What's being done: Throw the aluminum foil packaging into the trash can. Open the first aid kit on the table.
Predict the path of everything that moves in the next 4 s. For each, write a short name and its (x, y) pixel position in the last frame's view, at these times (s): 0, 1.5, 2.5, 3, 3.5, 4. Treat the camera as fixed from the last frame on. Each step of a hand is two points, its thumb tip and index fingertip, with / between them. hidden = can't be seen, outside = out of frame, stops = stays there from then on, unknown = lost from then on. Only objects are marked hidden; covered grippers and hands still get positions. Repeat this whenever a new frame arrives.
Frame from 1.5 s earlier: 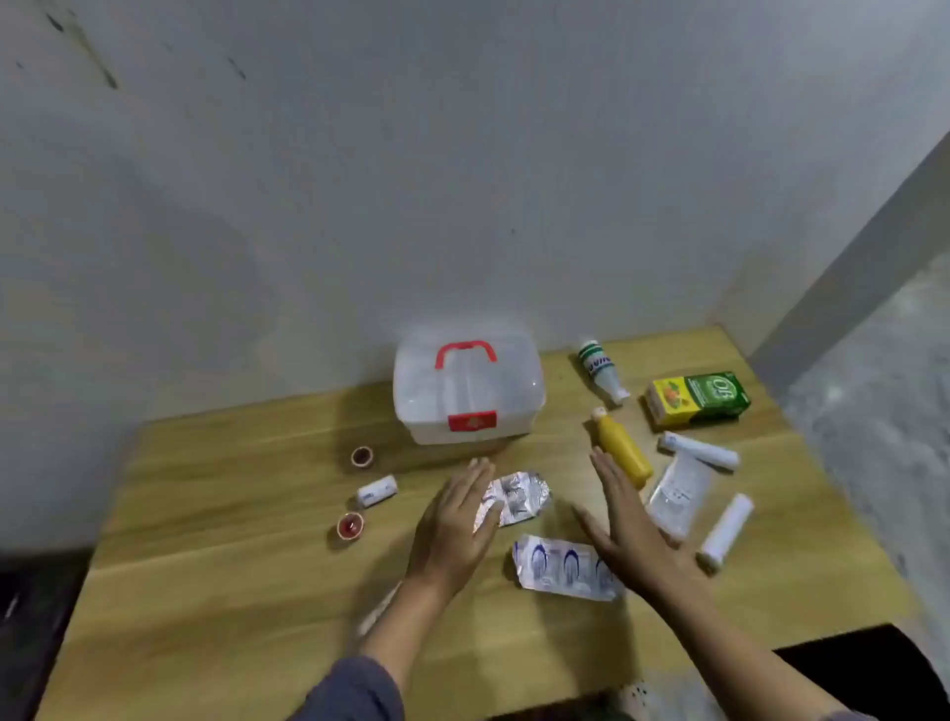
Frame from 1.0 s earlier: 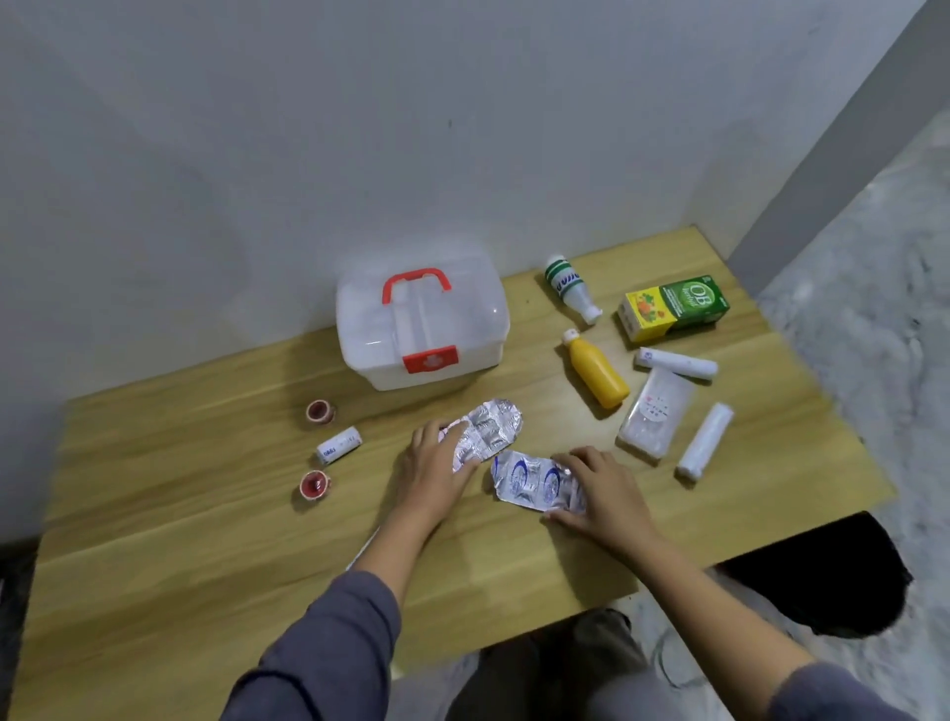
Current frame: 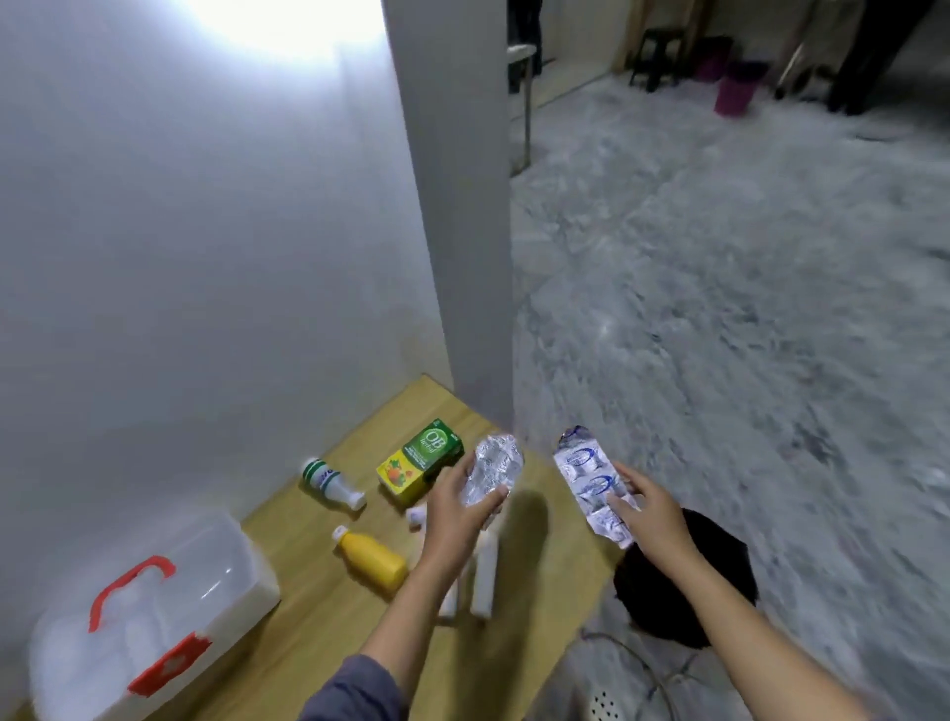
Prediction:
crumpled silver foil pack: (493, 468) (718, 525) hidden hidden hidden hidden
blue-printed foil pack: (594, 485) (735, 543) hidden hidden hidden hidden
left hand: (508, 491)/(477, 451) (722, 539)/(695, 504) (603, 292)/(556, 229) (158, 428)/(72, 376) (99, 695)/(51, 639) (146, 689)/(87, 629)
right hand: (607, 502)/(609, 470) (740, 566)/(768, 578) (686, 318)/(736, 265) (294, 418)/(316, 341) (140, 655)/(129, 571) (214, 649)/(169, 589)

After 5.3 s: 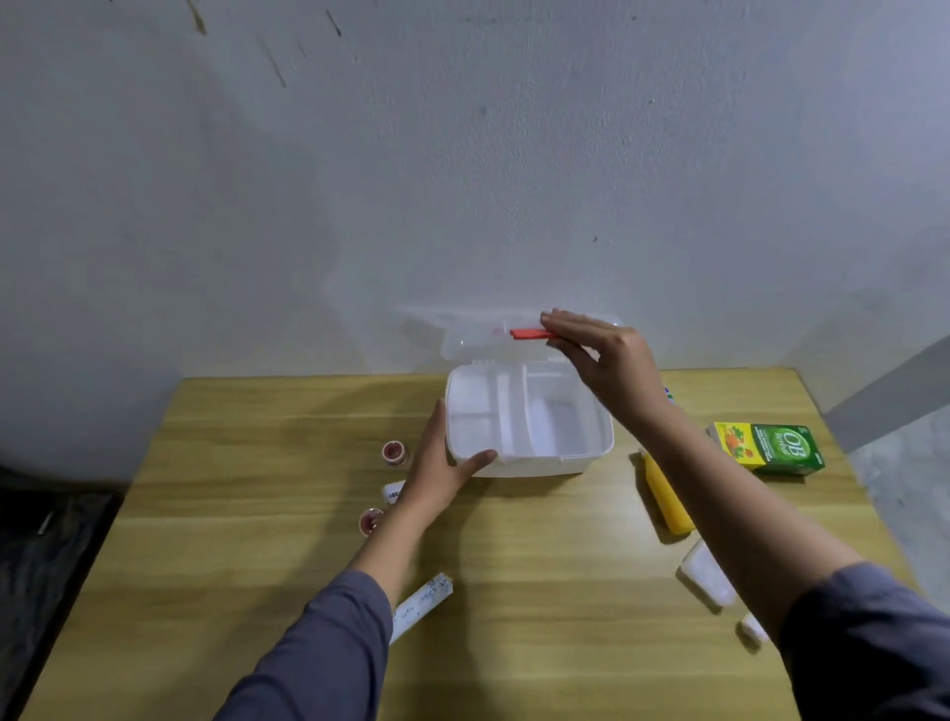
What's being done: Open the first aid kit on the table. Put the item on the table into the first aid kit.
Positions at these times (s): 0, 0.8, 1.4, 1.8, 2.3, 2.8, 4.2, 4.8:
first aid kit with clear lid: (528, 398) (535, 402) (549, 427) stops
green and yellow medicine box: (766, 447) (766, 447) (766, 447) (766, 448) (723, 416) (598, 426) (571, 436) (578, 458)
left hand: (502, 449)/(459, 395) (504, 470)/(454, 413) (502, 475)/(453, 418) (503, 477)/(455, 420) (508, 479)/(458, 421) stops
right hand: (551, 340)/(545, 315) (615, 298)/(613, 294) (664, 356)/(666, 345) (723, 483)/(733, 422) (685, 441)/(702, 383) (594, 454)/(593, 384) (560, 453)/(576, 407) (674, 447)/(700, 422)

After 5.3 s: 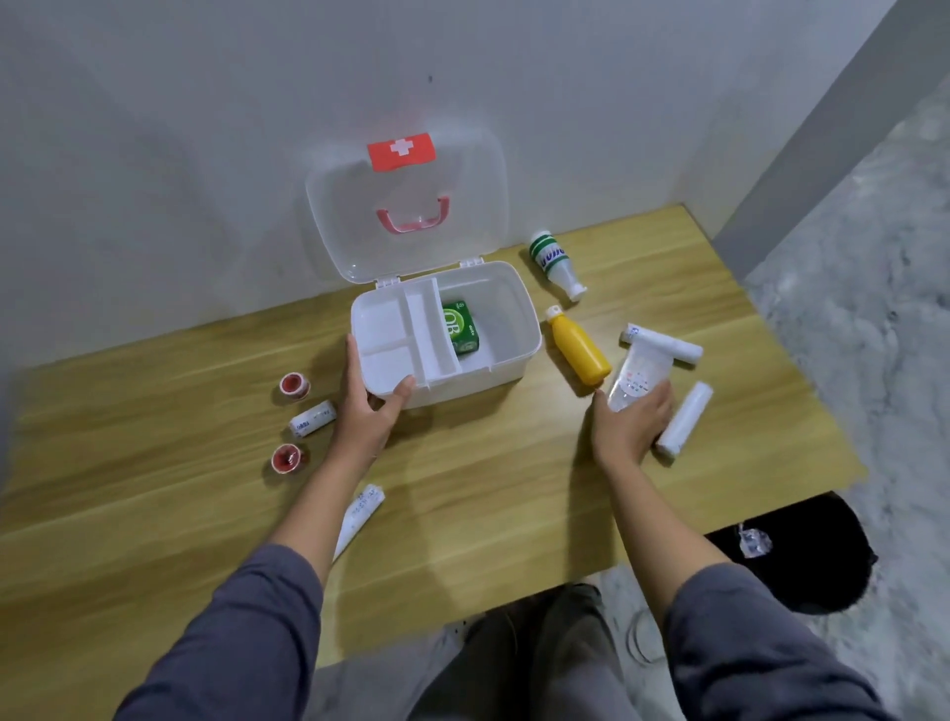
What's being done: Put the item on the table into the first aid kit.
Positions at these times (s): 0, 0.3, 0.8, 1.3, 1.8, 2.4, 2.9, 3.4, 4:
small clear plastic case: (640, 376) (642, 355) (492, 305) (458, 307) stops
yellow bottle: (577, 346) (577, 346) (577, 346) (577, 346) (577, 346) (565, 329) (581, 291) (477, 339) (469, 349)
right hand: (603, 388)/(669, 381) (613, 374)/(669, 359) (505, 339)/(503, 281) (464, 322)/(458, 274) (445, 312)/(454, 308) (560, 327)/(579, 309) (560, 295)/(580, 277) (463, 341)/(470, 321) (548, 283)/(561, 260)

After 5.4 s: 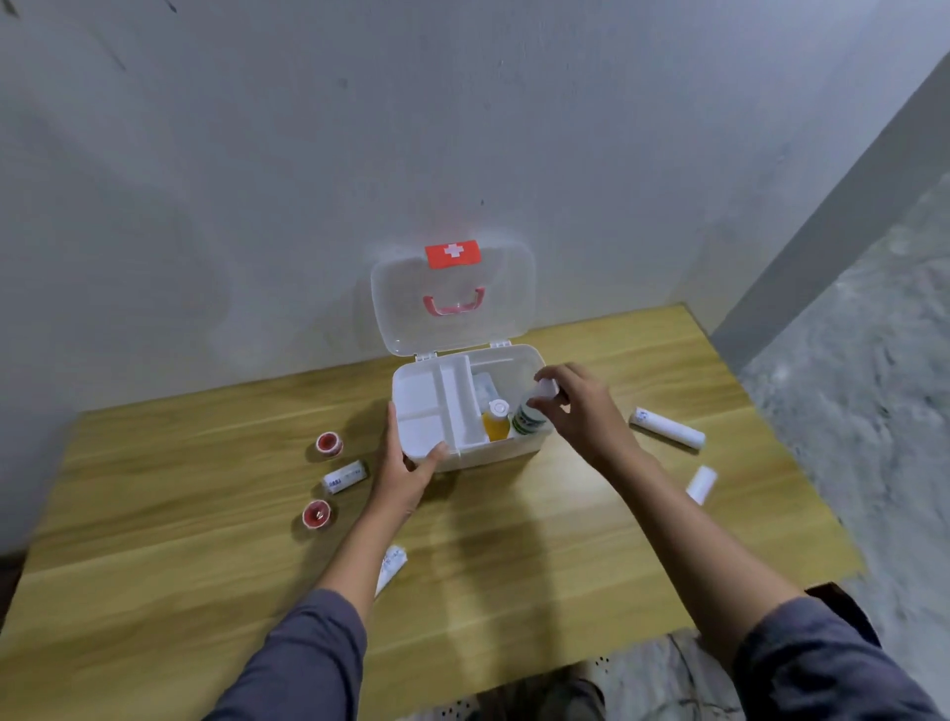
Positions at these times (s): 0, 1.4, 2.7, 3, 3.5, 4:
white bandage roll with blue mark: (668, 428) (668, 428) (551, 334) (526, 353) (518, 385) (518, 385)
white bandage roll: (701, 485) (705, 458) (560, 333) (534, 352) hidden hidden
left hand: (449, 441)/(391, 399) (443, 443)/(395, 402) (448, 439)/(395, 401) (445, 441)/(394, 401) (444, 442)/(393, 401) (425, 485)/(358, 435)
right hand: (532, 401)/(536, 381) (674, 446)/(731, 462) (534, 346)/(559, 307) (511, 371)/(526, 326) (532, 370)/(524, 348) (544, 374)/(535, 345)

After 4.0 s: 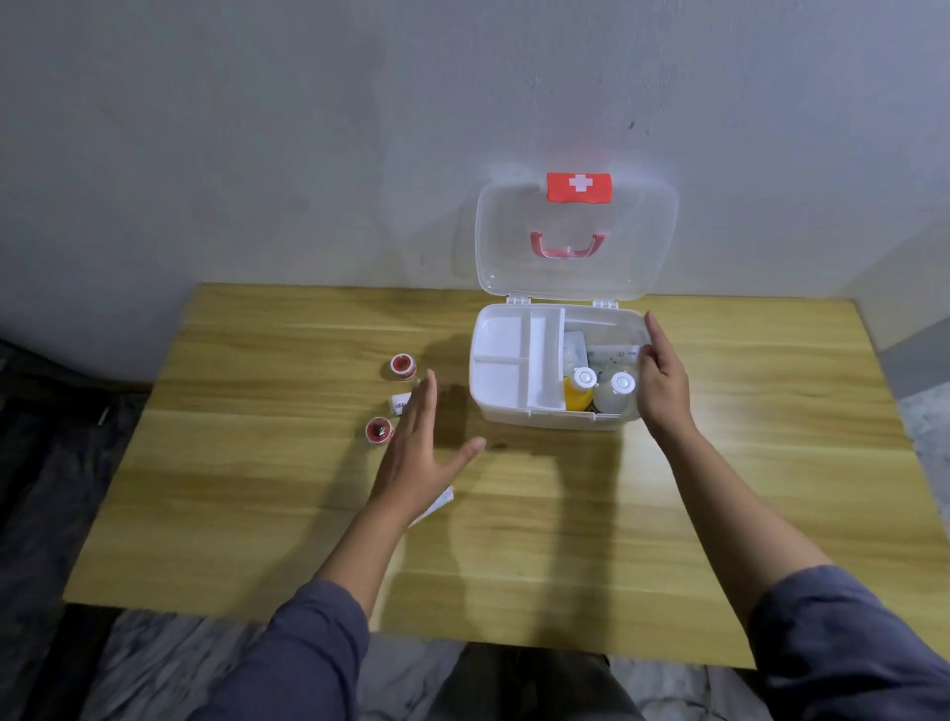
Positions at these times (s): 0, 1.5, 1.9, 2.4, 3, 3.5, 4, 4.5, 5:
long printed gauze roll: (435, 502) (526, 364) (539, 355) (545, 348) (549, 335) (542, 360) stops
red tape roll: (402, 364) (402, 364) (402, 364) (402, 364) (402, 364) (402, 364) (401, 363) (429, 315) (515, 338)
red tape roll: (378, 430) (378, 430) (378, 430) (378, 430) (378, 430) (378, 430) (405, 391) (424, 334) (507, 351)
left hand: (485, 437)/(430, 367) (530, 373)/(512, 344) (540, 362)/(521, 325) (545, 354)/(529, 320) (557, 339)/(532, 313) (439, 387)/(414, 361) (433, 375)/(379, 345) (441, 313)/(432, 294) (534, 338)/(532, 304)

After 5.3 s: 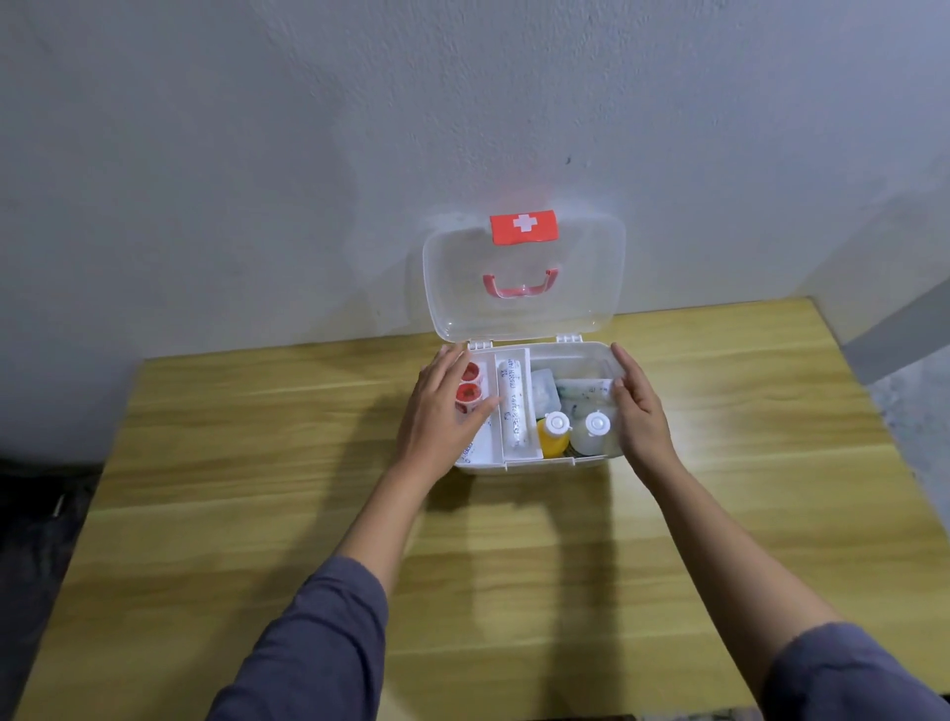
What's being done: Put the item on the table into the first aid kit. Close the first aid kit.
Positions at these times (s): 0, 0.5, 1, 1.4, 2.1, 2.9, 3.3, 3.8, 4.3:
red tape roll: (468, 392) (462, 386) (475, 386) (486, 387) stops
left hand: (492, 393)/(466, 347) (460, 401)/(453, 381) (501, 396)/(499, 385) (491, 394)/(487, 385) (485, 398)/(489, 398) (501, 458)/(422, 393) (509, 465)/(436, 393) (522, 449)/(474, 383) (524, 440)/(474, 380)
right hand: (617, 381)/(611, 345) (617, 381)/(612, 345) (617, 380)/(613, 345) (617, 380)/(613, 345) (617, 380)/(613, 345) (634, 338)/(634, 298) (529, 246)/(525, 218) (562, 302)/(559, 288) (571, 442)/(565, 424)

